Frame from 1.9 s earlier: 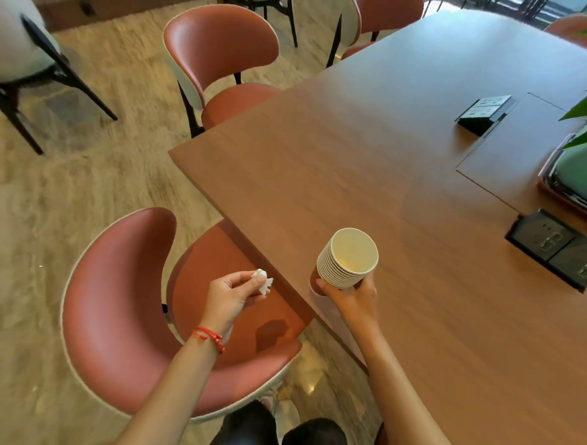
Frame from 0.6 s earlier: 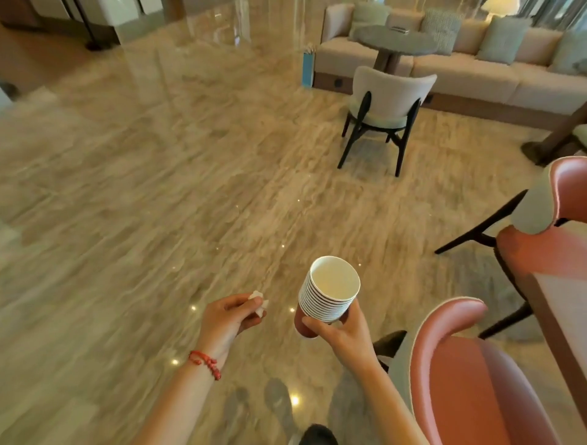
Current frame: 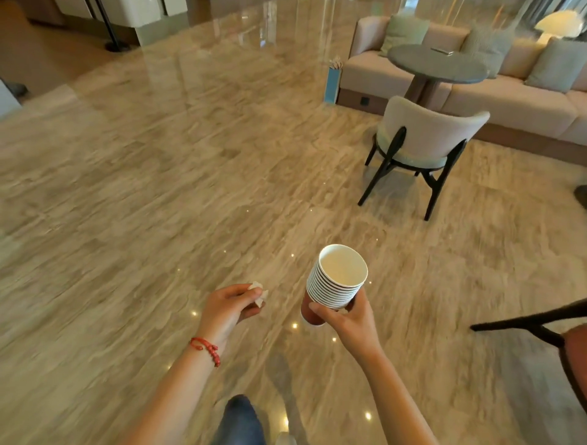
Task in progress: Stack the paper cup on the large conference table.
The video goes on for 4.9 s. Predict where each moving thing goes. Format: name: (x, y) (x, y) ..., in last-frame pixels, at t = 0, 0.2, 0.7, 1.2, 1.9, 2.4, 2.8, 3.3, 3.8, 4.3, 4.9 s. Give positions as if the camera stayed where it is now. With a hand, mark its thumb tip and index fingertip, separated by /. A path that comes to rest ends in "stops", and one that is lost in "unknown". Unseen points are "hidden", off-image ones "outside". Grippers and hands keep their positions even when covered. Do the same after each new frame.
stack of red paper cups: (334, 284) (311, 227) (289, 120) (285, 68) (276, 31) (284, 14) (289, 7) outside outside outside outside
small white paper ball: (259, 294) (252, 237) (243, 127) (250, 71) (249, 32) (263, 14) (271, 7) outside outside outside outside
left hand: (261, 289)/(261, 287) (254, 233)/(253, 233) (244, 125)/(244, 124) (251, 69)/(251, 70) (250, 30)/(250, 32) (263, 13)/(263, 13) (271, 5)/(271, 6) outside outside outside outside
right hand: (311, 307)/(332, 279) (292, 243)/(311, 222) (276, 131)/(289, 118) (275, 74)/(285, 70) (269, 36)/(276, 31) (277, 17)/(284, 15) (283, 9)/(289, 8) outside outside outside outside

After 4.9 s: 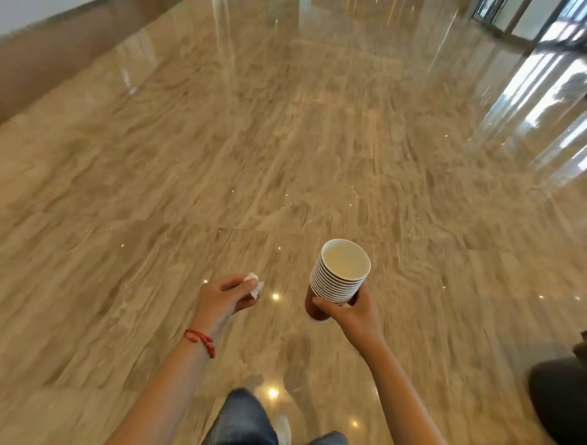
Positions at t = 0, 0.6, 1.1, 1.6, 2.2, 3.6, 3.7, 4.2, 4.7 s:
stack of red paper cups: (337, 279) (330, 122) (338, 70) (336, 34) (345, 14) outside outside outside outside
small white paper ball: (254, 284) (282, 117) (306, 67) (310, 38) (323, 15) outside outside outside outside
left hand: (258, 280)/(258, 281) (283, 114)/(283, 116) (306, 64)/(307, 67) (311, 35)/(311, 38) (323, 12)/(323, 15) outside outside outside outside
right hand: (314, 302)/(334, 276) (315, 130)/(328, 122) (327, 75)/(337, 70) (328, 34)/(336, 36) (338, 16)/(345, 15) outside outside outside outside

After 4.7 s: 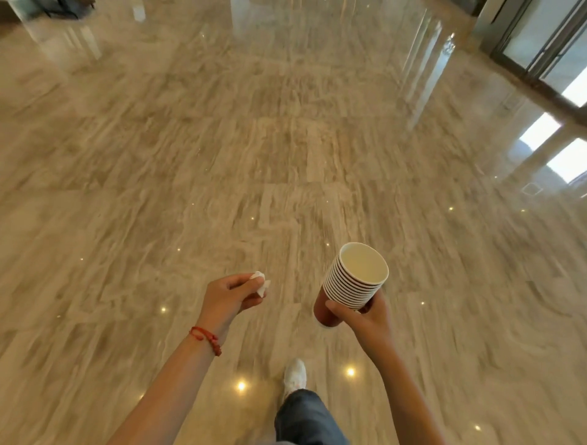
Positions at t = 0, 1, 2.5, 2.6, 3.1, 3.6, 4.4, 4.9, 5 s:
stack of red paper cups: (351, 284) (355, 69) outside outside outside outside outside outside outside
small white paper ball: (261, 284) (316, 66) outside outside outside outside outside outside outside
left hand: (263, 277)/(263, 277) (316, 64)/(317, 65) outside outside outside outside outside outside outside
right hand: (327, 307)/(349, 275) (343, 74)/(352, 70) outside outside outside outside outside outside outside

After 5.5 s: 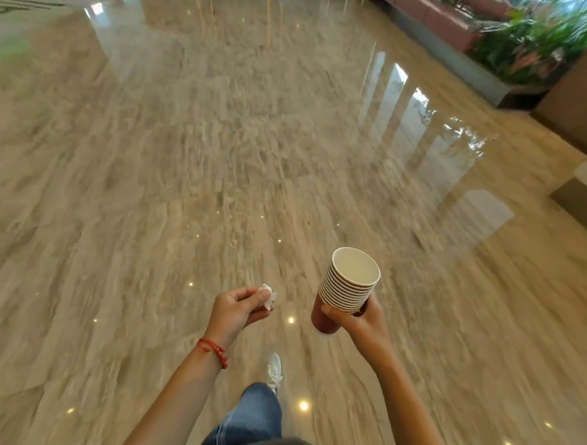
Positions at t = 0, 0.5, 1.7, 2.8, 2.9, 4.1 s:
stack of red paper cups: (346, 289) (342, 157) (379, 58) (485, 59) (495, 56) outside
small white paper ball: (268, 296) (293, 153) (357, 52) (467, 46) (476, 44) outside
left hand: (268, 292)/(269, 293) (293, 150)/(293, 153) (359, 50)/(358, 53) (469, 46)/(470, 45) (478, 44)/(479, 43) outside
right hand: (323, 311)/(340, 283) (327, 168)/(339, 157) (366, 60)/(379, 59) (472, 60)/(485, 60) (482, 57)/(495, 57) outside

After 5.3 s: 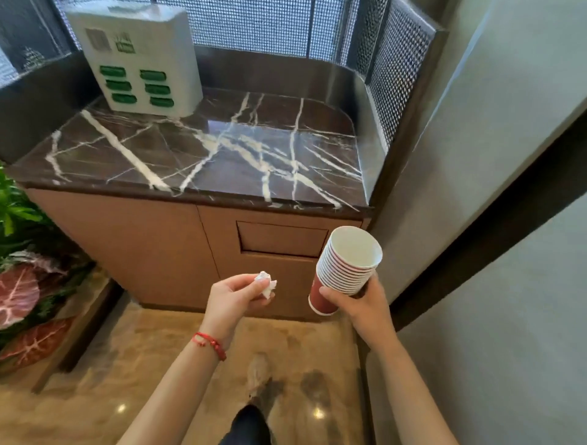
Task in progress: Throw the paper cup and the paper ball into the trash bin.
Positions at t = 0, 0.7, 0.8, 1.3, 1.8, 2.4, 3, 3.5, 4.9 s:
stack of red paper cups: (345, 269) (337, 144) (339, 142) (348, 138) (353, 124) (353, 122) (352, 125) (352, 125) hidden
small white paper ball: (266, 284) (290, 162) (291, 160) (294, 151) (298, 143) (295, 144) (282, 165) (273, 214) (278, 248)
left hand: (268, 279)/(269, 278) (292, 158)/(294, 160) (293, 156)/(295, 158) (295, 149)/(297, 147) (299, 140)/(301, 139) (296, 141)/(298, 140) (284, 161)/(285, 161) (274, 210)/(276, 210) (278, 245)/(279, 246)
right hand: (318, 291)/(344, 258) (319, 170)/(339, 153) (320, 168)/(340, 151) (326, 157)/(348, 152) (334, 140)/(357, 139) (333, 139)/(357, 138) (320, 177)/(336, 166) (311, 231)/(323, 213) (298, 252)/(302, 238)

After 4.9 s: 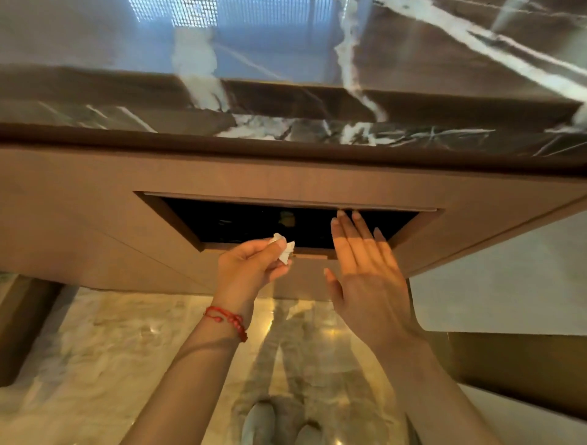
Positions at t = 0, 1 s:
brown wooden trash bin flap: (289, 204) (289, 223)
left hand: (283, 240)/(285, 244) (285, 262)/(283, 243)
right hand: (333, 263)/(340, 222) (335, 296)/(341, 243)

